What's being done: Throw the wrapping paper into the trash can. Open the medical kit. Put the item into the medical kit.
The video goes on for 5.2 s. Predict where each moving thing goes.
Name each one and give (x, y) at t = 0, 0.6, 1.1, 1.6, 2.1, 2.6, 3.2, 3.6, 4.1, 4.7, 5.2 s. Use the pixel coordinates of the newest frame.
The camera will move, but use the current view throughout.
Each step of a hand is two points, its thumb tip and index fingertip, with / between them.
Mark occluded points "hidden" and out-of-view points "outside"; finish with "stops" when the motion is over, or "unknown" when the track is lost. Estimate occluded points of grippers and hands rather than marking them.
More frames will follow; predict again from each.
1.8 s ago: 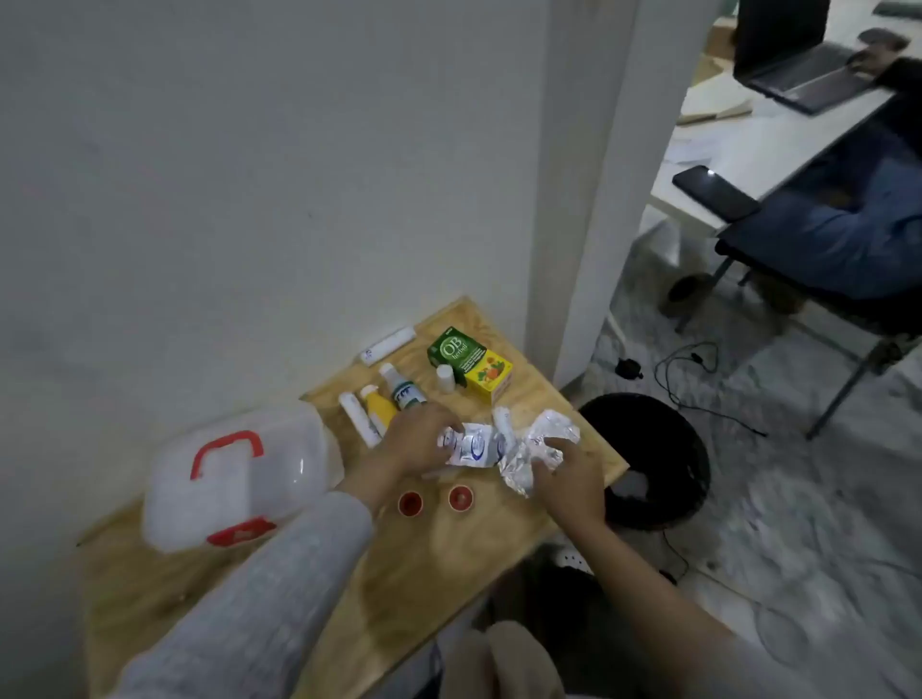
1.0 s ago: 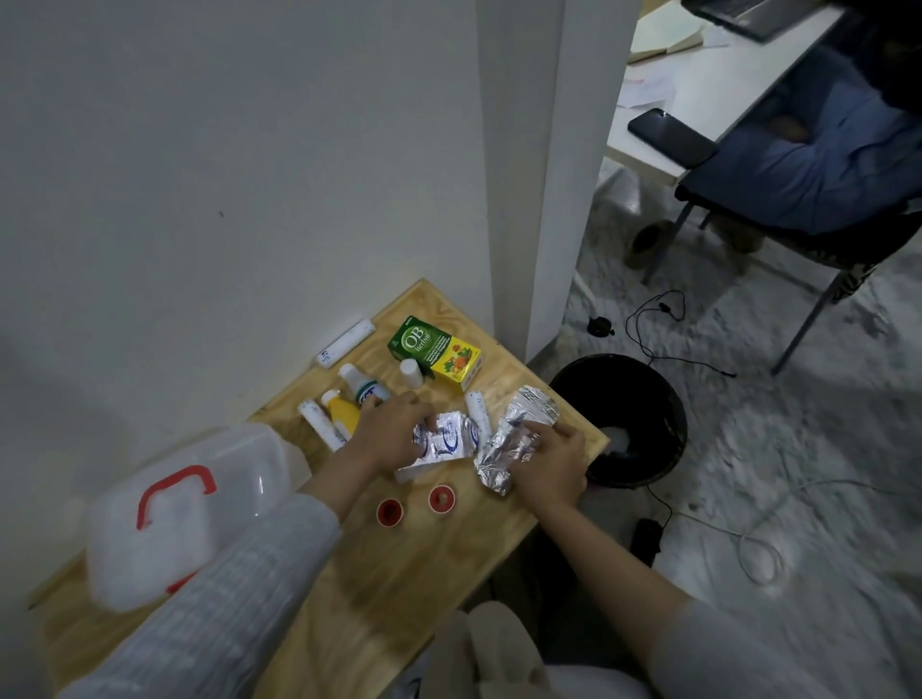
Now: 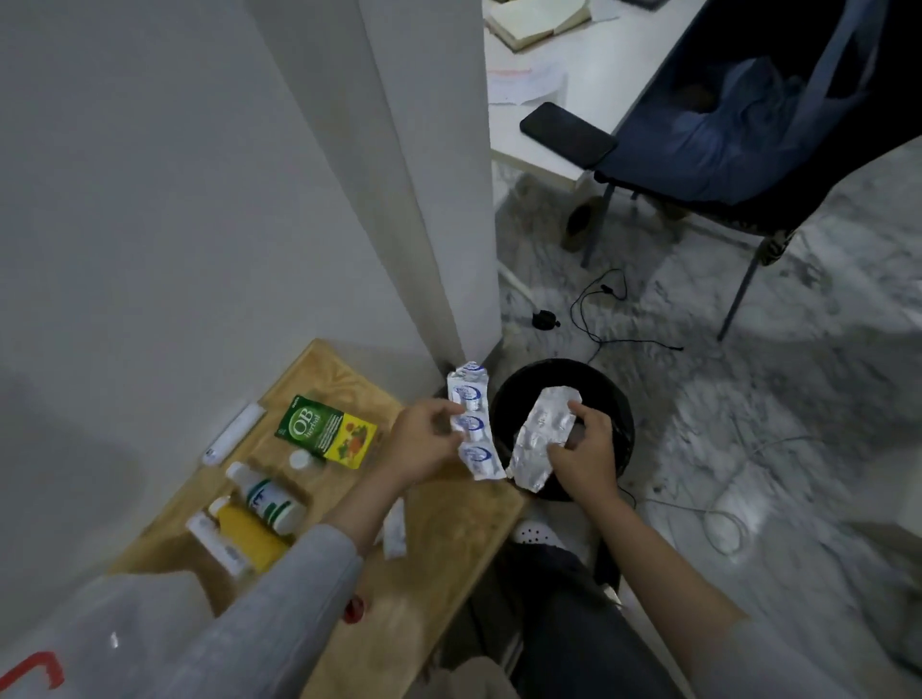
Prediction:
white and blue printed wrapper: (473, 422) (554, 408) hidden hidden hidden hidden hidden hidden hidden hidden hidden
silver foil wrapper: (543, 437) (587, 403) (547, 456) hidden hidden hidden hidden hidden hidden hidden hidden
translucent medical kit with red handle: (94, 641) (94, 641) (94, 641) (94, 641) (94, 641) (118, 651) (119, 663) (133, 619) (125, 619) (114, 619) (113, 622)
left hand: (458, 438)/(464, 416) (562, 430)/(545, 410) (412, 487)/(397, 440) outside outside outside outside outside outside outside outside
right hand: (557, 447)/(570, 408) (589, 425)/(608, 401) (456, 449)/(456, 409) outside outside outside outside outside outside (336, 565)/(324, 538) (358, 565)/(334, 540)

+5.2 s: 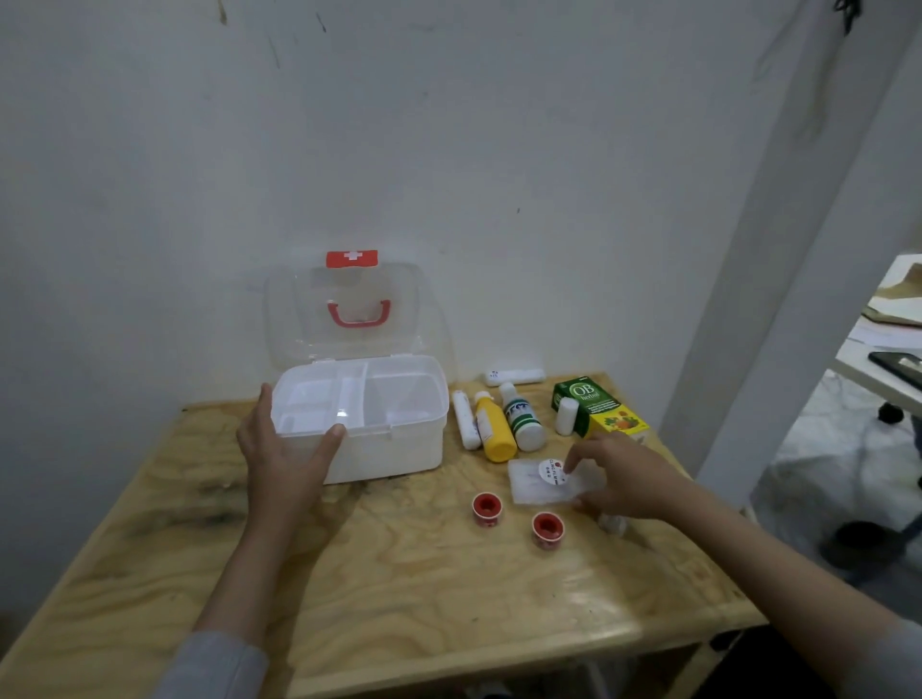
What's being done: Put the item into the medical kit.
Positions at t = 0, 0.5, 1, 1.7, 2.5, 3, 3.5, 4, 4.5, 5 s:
flat clear plastic case with round label: (556, 480) (520, 400) (394, 396) (388, 414) (388, 414) (388, 414) hidden hidden hidden hidden
green and yellow medicine box: (599, 411) (599, 411) (599, 411) (599, 411) (601, 413) (484, 357) (397, 387) (395, 390) (395, 398) (395, 401)
left hand: (340, 425)/(266, 384) (342, 429)/(268, 384) (343, 426)/(269, 382) (339, 427)/(270, 384) (337, 431)/(273, 388) (341, 428)/(275, 387) (339, 427)/(271, 384) (338, 428)/(273, 384) (339, 427)/(298, 396) (337, 428)/(297, 397)
right hand: (571, 501)/(563, 467) (533, 425)/(529, 393) (405, 399)/(402, 380) (406, 360)/(414, 348) (612, 435)/(627, 425) (519, 354)/(511, 331) (416, 371)/(412, 365) (416, 381)/(415, 371) (418, 395)/(421, 389) (385, 348)/(410, 366)

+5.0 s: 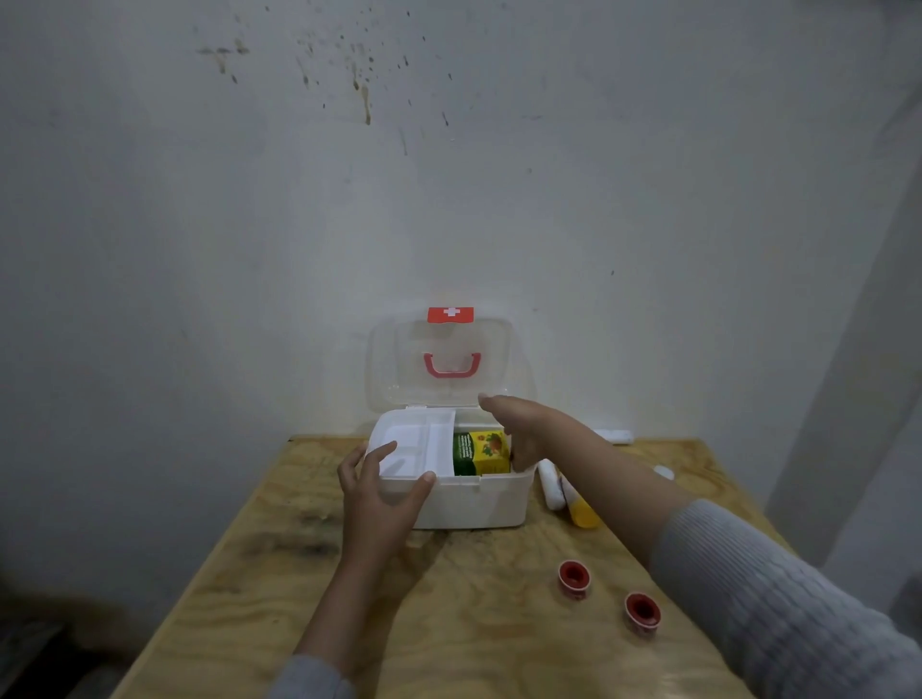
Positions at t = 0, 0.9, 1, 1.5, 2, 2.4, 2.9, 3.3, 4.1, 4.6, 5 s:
red tape roll: (573, 578) (573, 578) (573, 578) (573, 578) (573, 578) (573, 578) (573, 578) (573, 578) (541, 531) (412, 420) (391, 438)
red tape roll: (643, 613) (643, 613) (643, 613) (643, 613) (643, 613) (643, 613) (643, 613) (639, 614) (502, 482) (434, 415) (424, 422)
left hand: (429, 475)/(395, 441) (429, 476)/(394, 441) (429, 475)/(394, 442) (429, 475)/(394, 441) (429, 475)/(394, 441) (428, 475)/(394, 440) (427, 476)/(396, 443) (429, 476)/(397, 444) (432, 477)/(394, 441) (412, 464)/(371, 435) (409, 464)/(373, 432)
right hand: (477, 400)/(496, 418) (465, 428)/(472, 436) (467, 452)/(466, 446) (473, 459)/(459, 432) (465, 462)/(458, 436) (477, 446)/(464, 420) (604, 499)/(591, 486) (628, 623)/(619, 602) (552, 537)/(545, 527) (425, 417)/(419, 411) (403, 433)/(398, 427)

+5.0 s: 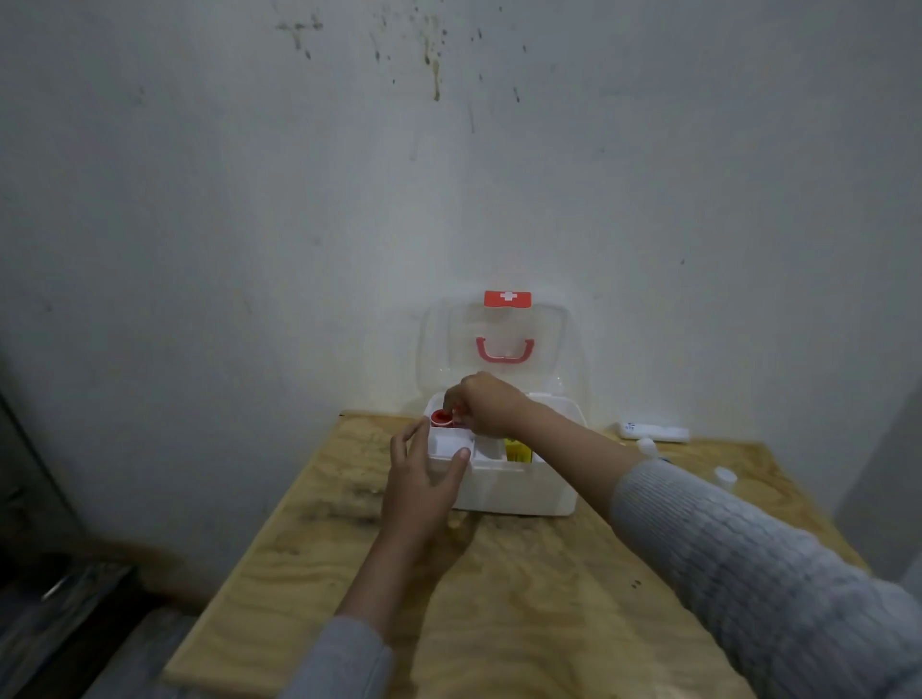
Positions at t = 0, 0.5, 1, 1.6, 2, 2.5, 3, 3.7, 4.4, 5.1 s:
long wrapped gauze roll: (805, 597) (805, 597) (799, 605) (719, 529) (555, 420) (490, 425) stops
long wrapped gauze roll: (654, 431) (654, 431) (654, 431) (654, 431) (654, 431) (654, 431) (654, 431) (647, 430) (612, 446) (604, 464)
right hand: (455, 415)/(449, 409) (596, 425)/(576, 420) (792, 595)/(778, 588) (718, 548)/(707, 539) (557, 417)/(549, 414) (483, 422)/(479, 414) (641, 428)/(637, 420) (666, 434)/(661, 427) (610, 416)/(609, 410) (592, 444)/(599, 445)

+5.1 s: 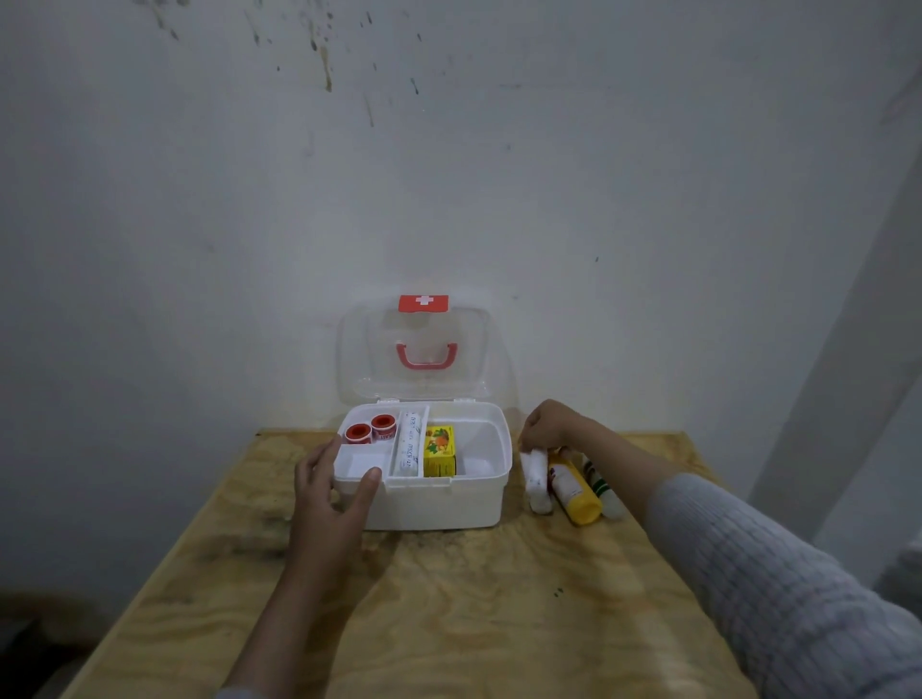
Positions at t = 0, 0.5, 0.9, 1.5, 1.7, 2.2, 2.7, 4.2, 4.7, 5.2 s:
long wrapped gauze roll: (532, 468) (556, 435) (557, 398) (465, 443) (456, 439) stops
long wrapped gauze roll: (540, 484) (585, 440) (599, 420) (477, 467) (462, 472) stops
white bottle with green label: (601, 484) (601, 484) (601, 484) (601, 484) (601, 484) (601, 484) (608, 480) (436, 459) stops
yellow bottle with white cap: (573, 491) (573, 491) (573, 491) (573, 491) (573, 491) (573, 491) (573, 491) (573, 491) (538, 507) (500, 417)
right hand: (521, 449)/(529, 448) (569, 399)/(567, 399) (574, 354)/(577, 354) (474, 393)/(473, 392) (477, 396)/(481, 388) (586, 443)/(585, 443) (588, 432)/(581, 417) (527, 451)/(523, 434) (534, 494)/(541, 445) (494, 414)/(502, 358)

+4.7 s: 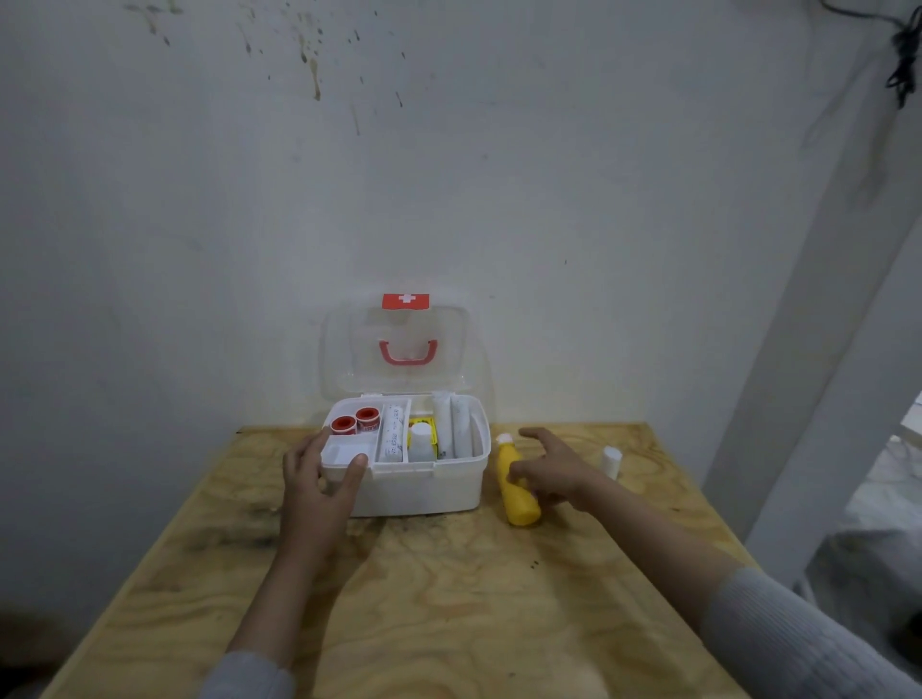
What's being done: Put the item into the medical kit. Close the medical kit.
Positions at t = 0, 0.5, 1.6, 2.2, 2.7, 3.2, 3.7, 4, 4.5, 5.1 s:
yellow bottle with white cap: (516, 483) (482, 398) (456, 442) (456, 442) (456, 442) (456, 442) (456, 442) (456, 442) hidden hidden
small white bandage roll: (611, 463) hidden (607, 463) (388, 418) (352, 445) (352, 445) (352, 445) (352, 445) hidden hidden
left hand: (357, 456)/(332, 425) (359, 457)/(331, 424) (357, 456)/(332, 425) (360, 456)/(332, 425) (360, 456)/(328, 425) (359, 458)/(354, 438) (365, 457)/(313, 413) (366, 465)/(289, 416) (385, 474)/(362, 425) (388, 465)/(365, 421)
right hand: (511, 476)/(517, 433) (475, 400)/(482, 349) (605, 461)/(595, 455) (398, 418)/(398, 407) (413, 339)/(411, 310) (426, 330)/(421, 294) (425, 321)/(423, 302) (433, 396)/(431, 382) (417, 476)/(427, 435) (425, 461)/(434, 425)

